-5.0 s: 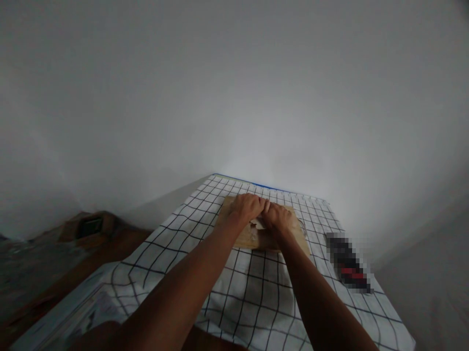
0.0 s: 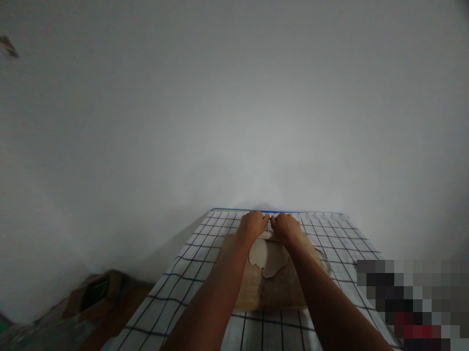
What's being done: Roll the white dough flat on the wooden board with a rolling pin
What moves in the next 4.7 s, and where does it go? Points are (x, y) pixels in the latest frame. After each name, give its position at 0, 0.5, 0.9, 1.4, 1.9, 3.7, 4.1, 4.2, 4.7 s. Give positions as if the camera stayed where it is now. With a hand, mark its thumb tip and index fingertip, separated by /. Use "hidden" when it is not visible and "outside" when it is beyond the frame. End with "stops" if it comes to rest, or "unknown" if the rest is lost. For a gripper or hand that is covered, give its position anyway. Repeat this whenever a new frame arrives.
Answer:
wooden rolling pin: (268, 236) (269, 235) (267, 240) (269, 261) (270, 270) (270, 235) (271, 235) (270, 238) (271, 249)
left hand: (269, 215)/(262, 222) (268, 216)/(263, 221) (262, 224)/(260, 226) (266, 238)/(264, 240) (261, 264)/(264, 253) unknown
right hand: (273, 216)/(278, 222) (276, 218)/(278, 222) (277, 224)/(279, 226) (275, 239)/(276, 244) (276, 262)/(280, 263) (274, 223)/(278, 230) (275, 225)/(279, 229) (274, 226)/(279, 230) (277, 240)/(279, 243)

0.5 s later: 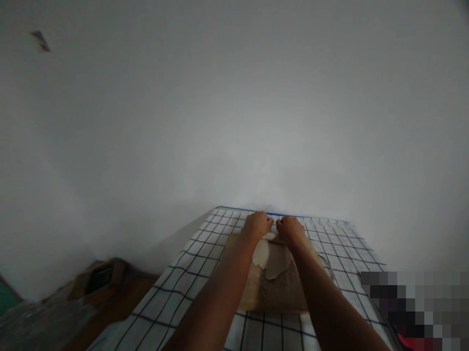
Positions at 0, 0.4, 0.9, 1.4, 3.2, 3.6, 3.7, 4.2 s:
wooden rolling pin: (272, 237) (271, 243) (272, 263) (273, 272) (274, 238) (274, 238) (274, 240) (274, 252)
left hand: (272, 218)/(267, 223) (266, 226)/(263, 228) (271, 240)/(268, 242) (264, 266)/(268, 255) unknown
right hand: (281, 221)/(282, 225) (281, 227)/(283, 229) (279, 242)/(279, 247) (280, 265)/(283, 266) (278, 226)/(281, 233) (279, 228)/(283, 232) (279, 228)/(283, 233) (281, 243)/(282, 246)

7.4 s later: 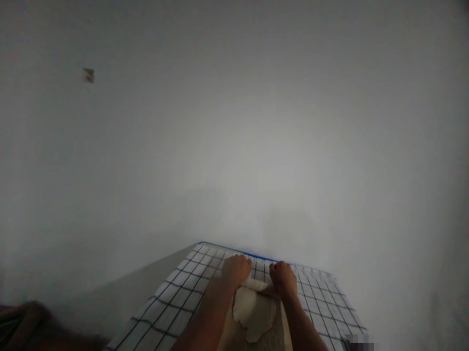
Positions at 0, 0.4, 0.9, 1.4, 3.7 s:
wooden rolling pin: (258, 286) (258, 288) (259, 292) (258, 324) (261, 283)
left hand: (249, 258)/(243, 264) (246, 273)/(245, 274) unknown
right hand: (275, 264)/(274, 272) (274, 273)/(275, 281) (275, 288)/(272, 288) (279, 303)/(276, 307) (278, 276)/(278, 279)

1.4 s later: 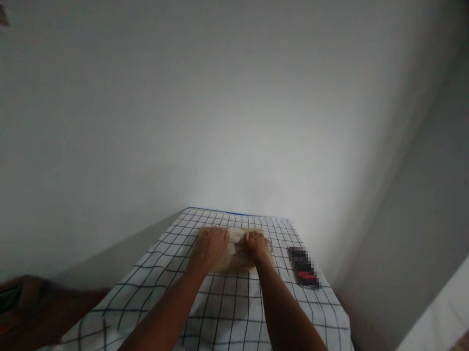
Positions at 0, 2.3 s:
wooden rolling pin: (234, 248) (237, 229)
right hand: (248, 234)/(247, 238) (249, 223)/(250, 226)

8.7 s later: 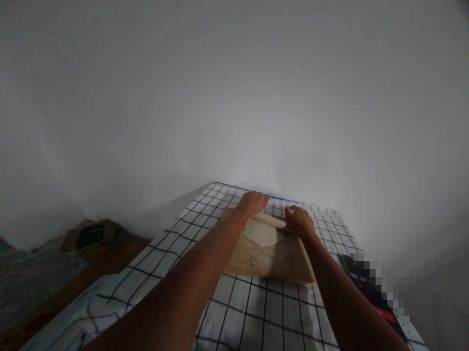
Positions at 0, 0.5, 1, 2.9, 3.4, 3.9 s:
right hand: (288, 208)/(287, 212) (285, 207)/(286, 209) (286, 219)/(285, 221) (286, 205)/(289, 215) (285, 203)/(288, 207) (287, 209)/(287, 212)

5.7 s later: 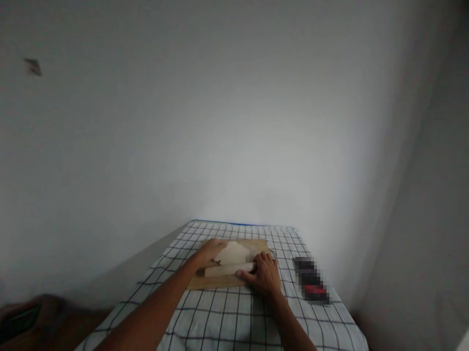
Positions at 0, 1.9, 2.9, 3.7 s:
wooden rolling pin: (229, 269) (245, 253) (245, 254) (248, 251)
left hand: (231, 243)/(226, 252) (224, 246)/(224, 250) (223, 252)/(227, 252) (225, 249)/(225, 253)
right hand: (239, 272)/(253, 265) (254, 258)/(266, 261) stops

